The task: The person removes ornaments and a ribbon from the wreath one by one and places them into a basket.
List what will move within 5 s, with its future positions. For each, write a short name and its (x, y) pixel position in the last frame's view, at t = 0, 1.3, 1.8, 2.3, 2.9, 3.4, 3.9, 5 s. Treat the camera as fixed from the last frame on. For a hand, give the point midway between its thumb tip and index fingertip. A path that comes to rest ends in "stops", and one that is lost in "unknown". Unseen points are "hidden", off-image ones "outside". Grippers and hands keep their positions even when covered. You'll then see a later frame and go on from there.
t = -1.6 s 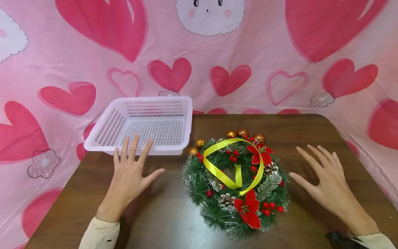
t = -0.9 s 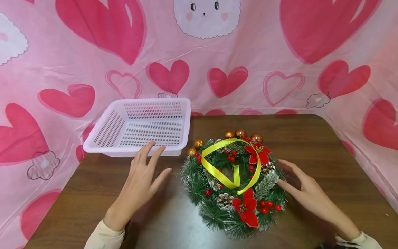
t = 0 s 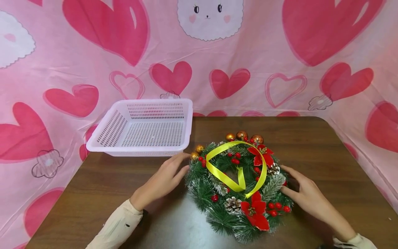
small gold glitter ball ornament: (194, 156) (191, 155) (190, 153) (188, 150) (195, 148) (198, 149) (202, 151) (204, 152)
left hand: (190, 162) (193, 157) (193, 156) (191, 153) (197, 151) (201, 153) (205, 155) (206, 155)

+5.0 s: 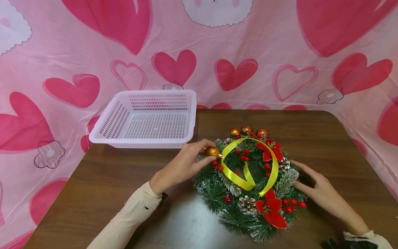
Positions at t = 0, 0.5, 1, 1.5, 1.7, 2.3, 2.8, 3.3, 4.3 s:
small gold glitter ball ornament: (213, 152) (215, 152) (212, 151) (214, 151) (206, 143) (200, 145) (211, 149) (216, 143) (168, 122)
left hand: (216, 155) (218, 155) (217, 155) (215, 153) (209, 145) (205, 146) (215, 152) (220, 146) (169, 122)

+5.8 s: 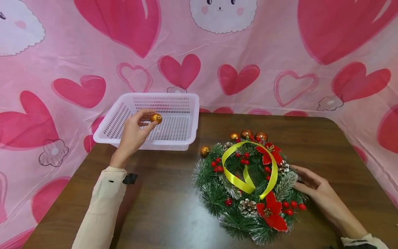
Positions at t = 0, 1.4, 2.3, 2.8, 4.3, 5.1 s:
small gold glitter ball ornament: (156, 118) (178, 140) stops
left hand: (155, 117) (155, 121) (187, 131) (203, 144) (207, 158) (210, 154)

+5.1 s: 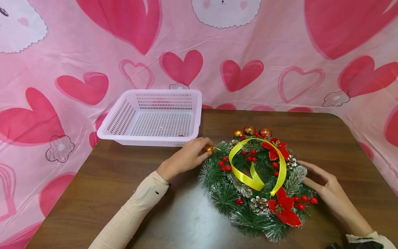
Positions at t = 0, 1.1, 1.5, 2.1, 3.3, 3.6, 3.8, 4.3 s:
small gold glitter ball ornament: (209, 149) (211, 145) (210, 143) (205, 135) (176, 118) (170, 115) (167, 115) (160, 114)
left hand: (213, 150) (214, 147) (213, 145) (207, 137) (178, 118) (173, 115) (169, 114) (162, 113)

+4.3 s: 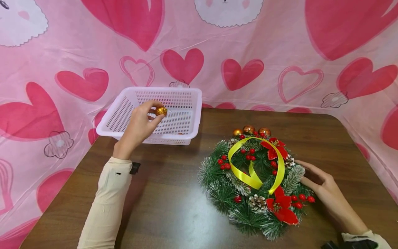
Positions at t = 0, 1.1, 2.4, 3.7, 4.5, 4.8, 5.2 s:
small gold glitter ball ornament: (161, 111) (173, 127) stops
left hand: (162, 111) (164, 122) (181, 121) (217, 127) (231, 126) (235, 125) (238, 127)

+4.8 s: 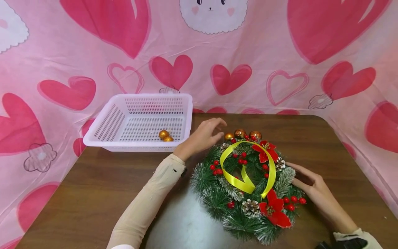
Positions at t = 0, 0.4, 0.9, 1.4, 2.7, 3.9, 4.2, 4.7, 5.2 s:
small matte gold ball ornament: (229, 137) (229, 137) (229, 137) (228, 136) (225, 120) (210, 110) (206, 107) (199, 108) (188, 113)
left hand: (226, 130) (229, 131) (231, 131) (231, 135) (230, 119) (214, 109) (208, 106) (202, 106) (191, 113)

